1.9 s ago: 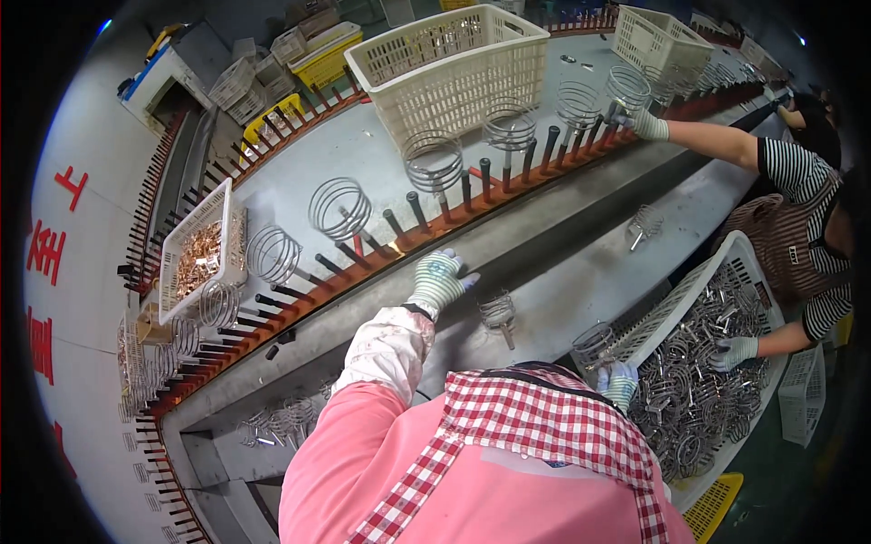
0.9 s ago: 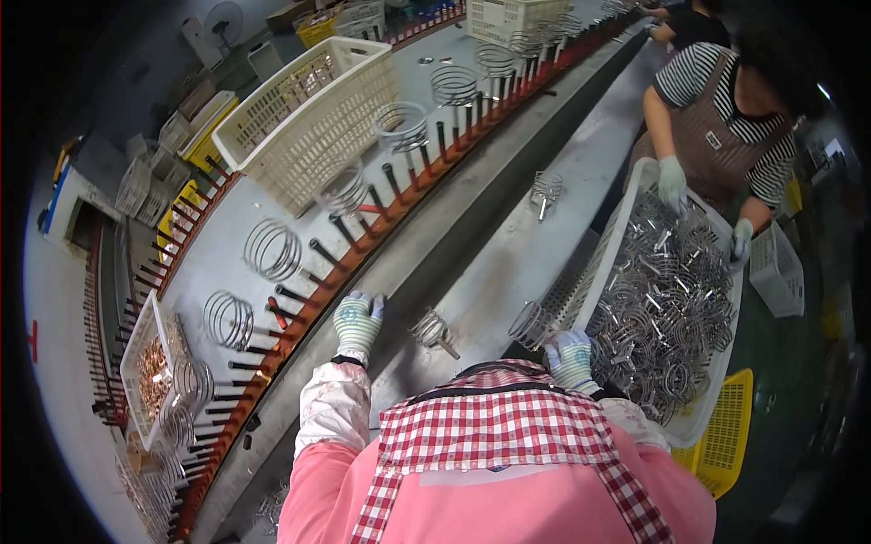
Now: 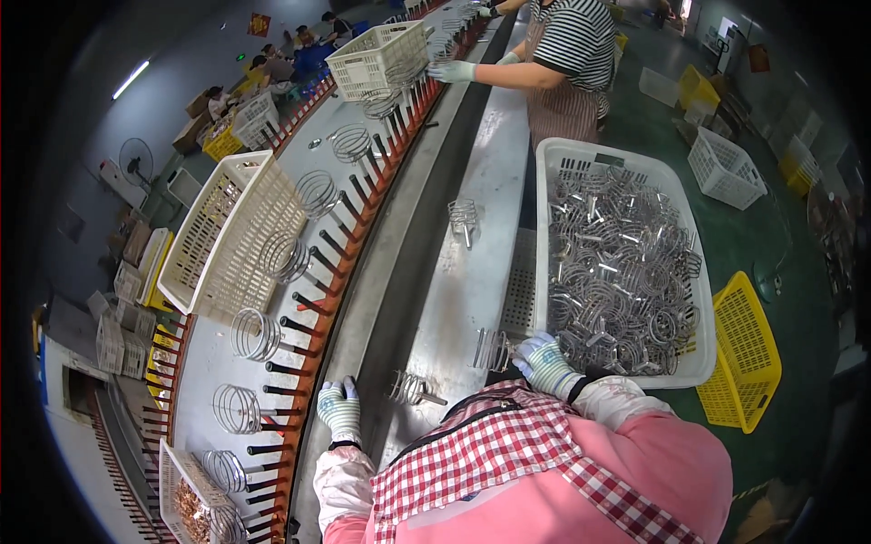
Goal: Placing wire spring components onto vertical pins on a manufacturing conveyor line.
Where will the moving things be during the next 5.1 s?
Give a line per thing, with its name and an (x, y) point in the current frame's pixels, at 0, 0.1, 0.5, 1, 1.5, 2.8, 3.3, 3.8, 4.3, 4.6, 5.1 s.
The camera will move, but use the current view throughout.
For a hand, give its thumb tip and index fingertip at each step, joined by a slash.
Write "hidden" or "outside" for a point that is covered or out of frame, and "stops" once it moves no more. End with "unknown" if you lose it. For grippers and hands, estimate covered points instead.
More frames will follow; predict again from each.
wire spring with metal stem: (491, 350) (493, 349) (493, 348) (497, 351) (501, 350) (434, 253) (376, 203) (281, 198) (257, 265) stops
left hand: (347, 378)/(341, 388) (346, 377)/(341, 387) (345, 376)/(340, 387) (346, 378)/(340, 386) (343, 377)/(340, 387) (348, 375)/(345, 386) (351, 379)/(348, 391) (350, 378)/(348, 391) (348, 380)/(346, 391) (343, 375)/(339, 387) (346, 349)/(341, 367)
right hand: (516, 362)/(519, 354) (516, 361)/(520, 354) (517, 361)/(520, 352) (519, 362)/(522, 351) (520, 361)/(522, 352) (468, 271)/(465, 258) (386, 231)/(391, 228) (321, 220)/(329, 219) (352, 311)/(346, 297) (502, 325)/(498, 315) (613, 276)/(620, 283)

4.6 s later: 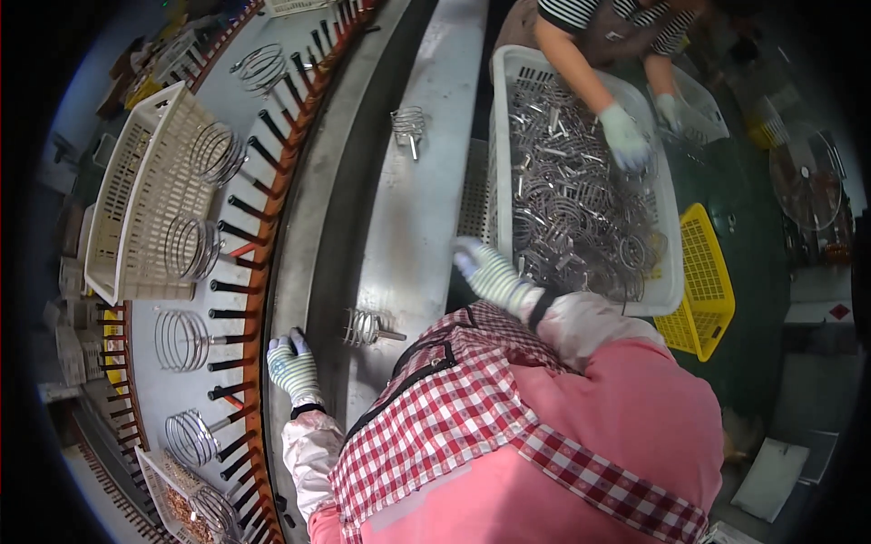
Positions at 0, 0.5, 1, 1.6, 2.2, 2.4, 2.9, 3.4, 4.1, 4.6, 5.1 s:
wire spring with metal stem: hidden hidden (576, 146) (598, 112) (555, 43) outside outside (267, 49) (252, 64) (230, 94) (254, 95)
left hand: (293, 330)/(292, 344) (292, 302)/(290, 322) (306, 252)/(302, 271) (320, 187)/(313, 204) (334, 136)/(327, 154) (350, 115)/(344, 131) (420, 43)/(419, 51) (271, 82)/(263, 87) (261, 96)/(254, 108) (252, 118)/(248, 133) (282, 125)/(267, 139)
right hand: (458, 256)/(453, 245) (574, 203)/(580, 210) (580, 176)/(578, 187) (574, 118)/(569, 130) (549, 66)/(542, 75) (502, 48)/(494, 57) (463, 60)/(455, 76) (488, 46)/(491, 50) (481, 39)/(479, 40) (472, 15)/(468, 19) (481, 16)/(477, 20)

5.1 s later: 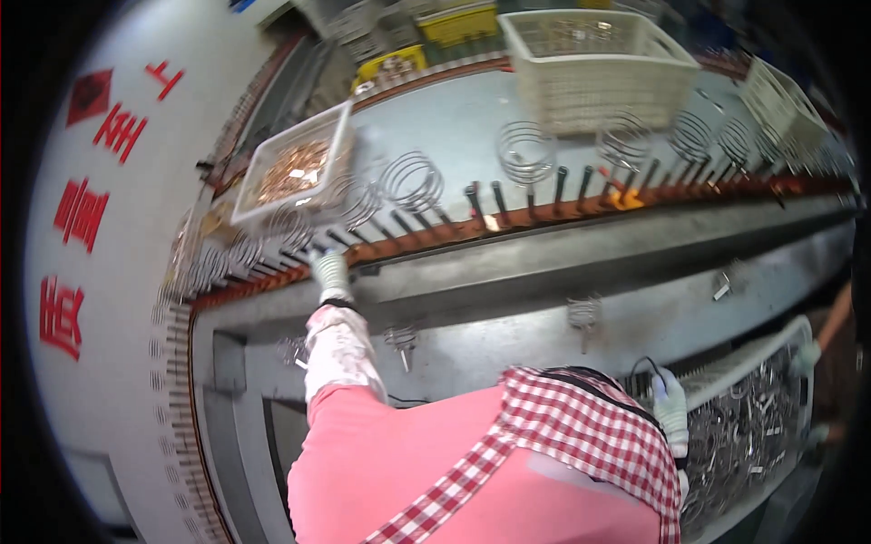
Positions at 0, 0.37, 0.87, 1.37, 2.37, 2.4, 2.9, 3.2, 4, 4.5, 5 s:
wire spring with metal stem: (291, 228) (264, 245) hidden hidden hidden hidden hidden hidden hidden hidden hidden
wire spring with metal stem: hidden hidden hidden hidden hidden hidden hidden hidden (761, 467) (714, 272) (671, 257)
left hand: (329, 243)/(317, 240) (420, 270)/(414, 255) (494, 281)/(495, 264) (524, 252)/(528, 236) (522, 303)/(518, 307) (517, 304)/(512, 308) (510, 310)/(507, 314) (496, 288)/(494, 291) (593, 299)/(589, 299) (663, 276)/(674, 269) (666, 301)/(687, 287)
right hand: (647, 379)/(647, 373) (644, 399)/(651, 394) (671, 399)/(675, 392) (710, 468)/(705, 466) unknown

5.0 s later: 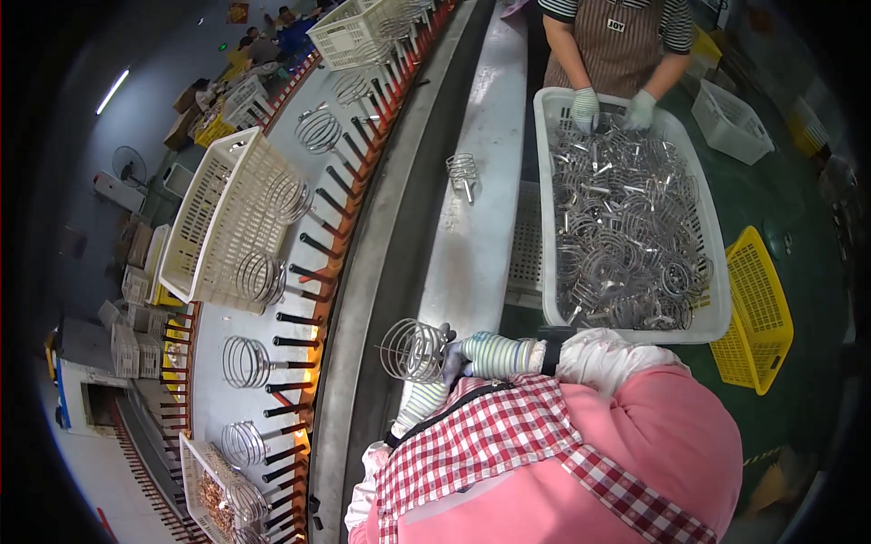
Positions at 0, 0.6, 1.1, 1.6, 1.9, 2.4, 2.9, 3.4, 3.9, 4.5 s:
wire spring with metal stem: (412, 350) (394, 362) (398, 315) (424, 234) (439, 194) (442, 191) (431, 136) (437, 122) (457, 205) (423, 102)
white plastic basket of wire springs: (627, 218) (628, 224) (616, 212) (617, 190) (616, 172) (606, 163) (595, 153) (587, 152) (577, 145) (574, 127)
left hand: (457, 359)/(446, 334) (423, 377)/(425, 374) (427, 355)/(435, 363) (445, 315)/(442, 323) (452, 276)/(451, 284) (456, 263)/(456, 272) (428, 226)/(422, 224) (445, 215)/(437, 216) (469, 273)/(464, 282) (435, 191)/(424, 210)
right hand: (458, 367)/(452, 361) (579, 344)/(572, 325) (561, 295)/(554, 278) (565, 266)/(558, 252) (569, 238)/(563, 226) (569, 220)/(562, 211) (563, 202)/(558, 198) (558, 195)/(551, 189) (551, 186)/(545, 181) (457, 156)/(437, 158)

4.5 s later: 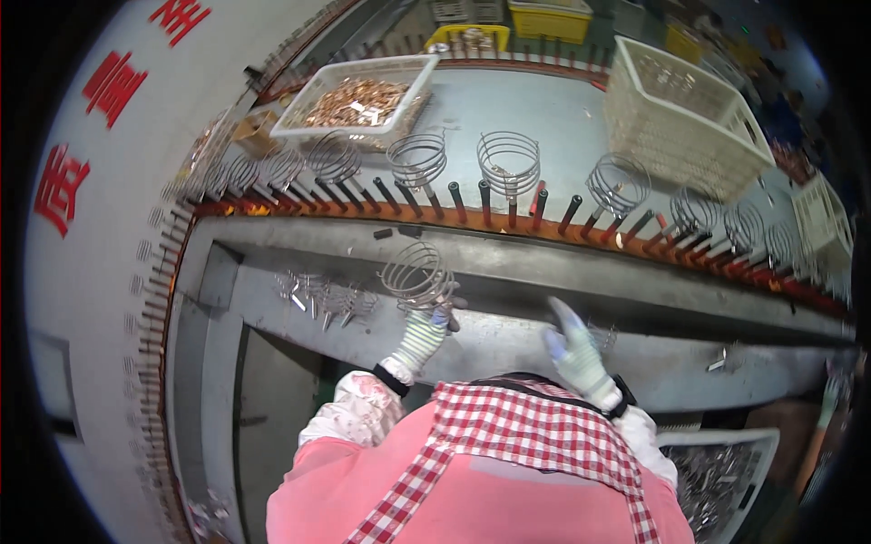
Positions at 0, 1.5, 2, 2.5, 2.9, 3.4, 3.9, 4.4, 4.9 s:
wire spring with metal stem: (416, 276) (299, 147) (252, 141) hidden hidden hidden hidden hidden hidden
wire spring with metal stem: (599, 337) (602, 280) (584, 289) (638, 301) (665, 298) (700, 301) (740, 308) (758, 306) (777, 311)
left hand: (449, 300)/(454, 286) (344, 172)/(342, 173) (468, 274)/(475, 262) (607, 290)/(603, 284) (633, 275)/(620, 274) (674, 306)/(673, 252) (708, 322)/(705, 302) (736, 317)/(732, 302) (751, 321)/(749, 301)
right hand: (550, 334)/(556, 302) (551, 304)/(549, 288) (575, 335)/(543, 322) (652, 349)/(610, 350) (686, 342)/(653, 348) (720, 344)/(690, 349) (756, 345)/(739, 349) (771, 348)/(750, 350) (789, 346)/(783, 350)

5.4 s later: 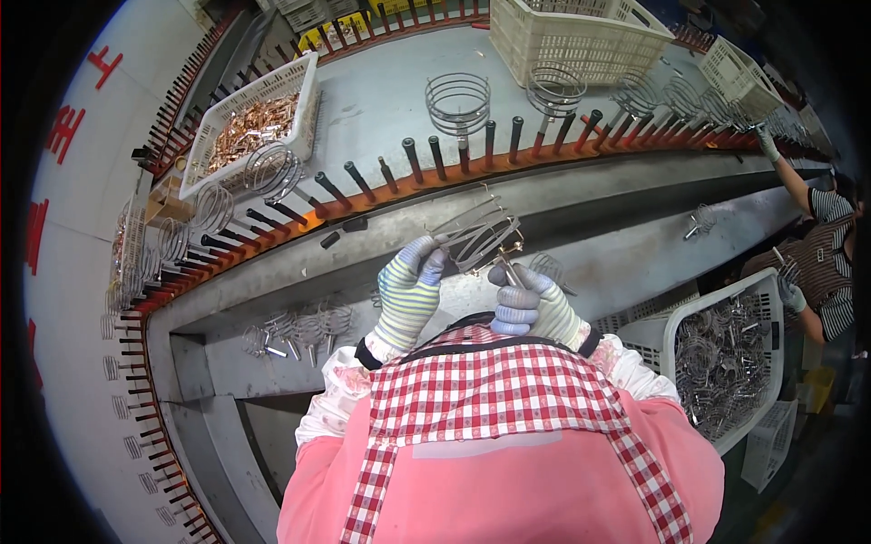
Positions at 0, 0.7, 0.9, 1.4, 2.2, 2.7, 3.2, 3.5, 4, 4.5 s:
wire spring with metal stem: (476, 234) (546, 217) (535, 214) (494, 214) (426, 228) (430, 217) (427, 205) (425, 209) (450, 210) (479, 200)
wire spring with metal stem: (335, 320) (335, 320) (335, 320) (346, 288) (194, 225) (225, 214) (186, 203) (186, 203) (186, 203) hidden
left hand: (444, 253)/(440, 240) (431, 325)/(411, 320) (432, 313)/(416, 313) (364, 331)/(345, 329) (229, 225)/(228, 223) (216, 243)/(213, 245) (295, 251)/(291, 244) (383, 240)/(378, 229) (431, 233)/(427, 226) (449, 217)/(447, 212)
right hand: (521, 263)/(496, 276) (579, 245)/(550, 254) (567, 243)/(541, 252) (525, 239)/(503, 250) (450, 253)/(432, 260) (445, 246)/(427, 252) (445, 236)/(418, 241) (446, 239)/(418, 246) (481, 238)/(450, 251) (509, 228)/(475, 240)

